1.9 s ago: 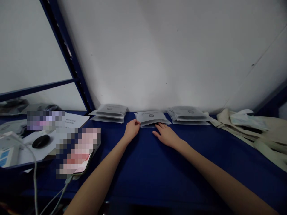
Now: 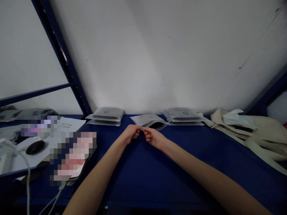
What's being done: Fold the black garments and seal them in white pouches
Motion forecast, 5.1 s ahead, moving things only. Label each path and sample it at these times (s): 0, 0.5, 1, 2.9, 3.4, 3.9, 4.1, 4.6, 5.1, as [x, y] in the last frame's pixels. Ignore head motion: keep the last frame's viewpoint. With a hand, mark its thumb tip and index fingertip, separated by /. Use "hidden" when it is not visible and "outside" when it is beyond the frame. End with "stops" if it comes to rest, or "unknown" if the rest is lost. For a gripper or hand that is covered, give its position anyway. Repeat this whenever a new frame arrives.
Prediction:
white pouch with black garment: [149, 121] [144, 119] [143, 120] [104, 110] stops
white pouch with black garment: [182, 113] [182, 113] [182, 113] [182, 113] [182, 114] [161, 117] [144, 118] [143, 117] [152, 115]
left hand: [142, 129]/[139, 131] [130, 123]/[125, 124] [132, 118]/[135, 122] [106, 115]/[101, 114] [107, 118]/[106, 119] [129, 119]/[130, 120] [150, 128]/[152, 131] [162, 122]/[164, 126] [136, 121]/[135, 123]
right hand: [142, 128]/[144, 130] [159, 121]/[160, 122] [159, 124]/[161, 126] [202, 119]/[199, 121] [206, 119]/[200, 121] [179, 120]/[180, 122] [160, 124]/[163, 126] [159, 123]/[164, 125] [168, 118]/[173, 121]

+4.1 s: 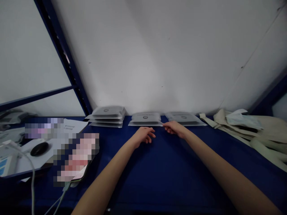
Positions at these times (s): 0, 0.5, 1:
white pouch with black garment: [146, 119] [145, 118] [154, 116]
left hand: [152, 128]/[154, 132] [164, 122]/[165, 126] [137, 122]/[137, 124]
right hand: [162, 124]/[165, 127] [161, 123]/[166, 126] [169, 119]/[175, 122]

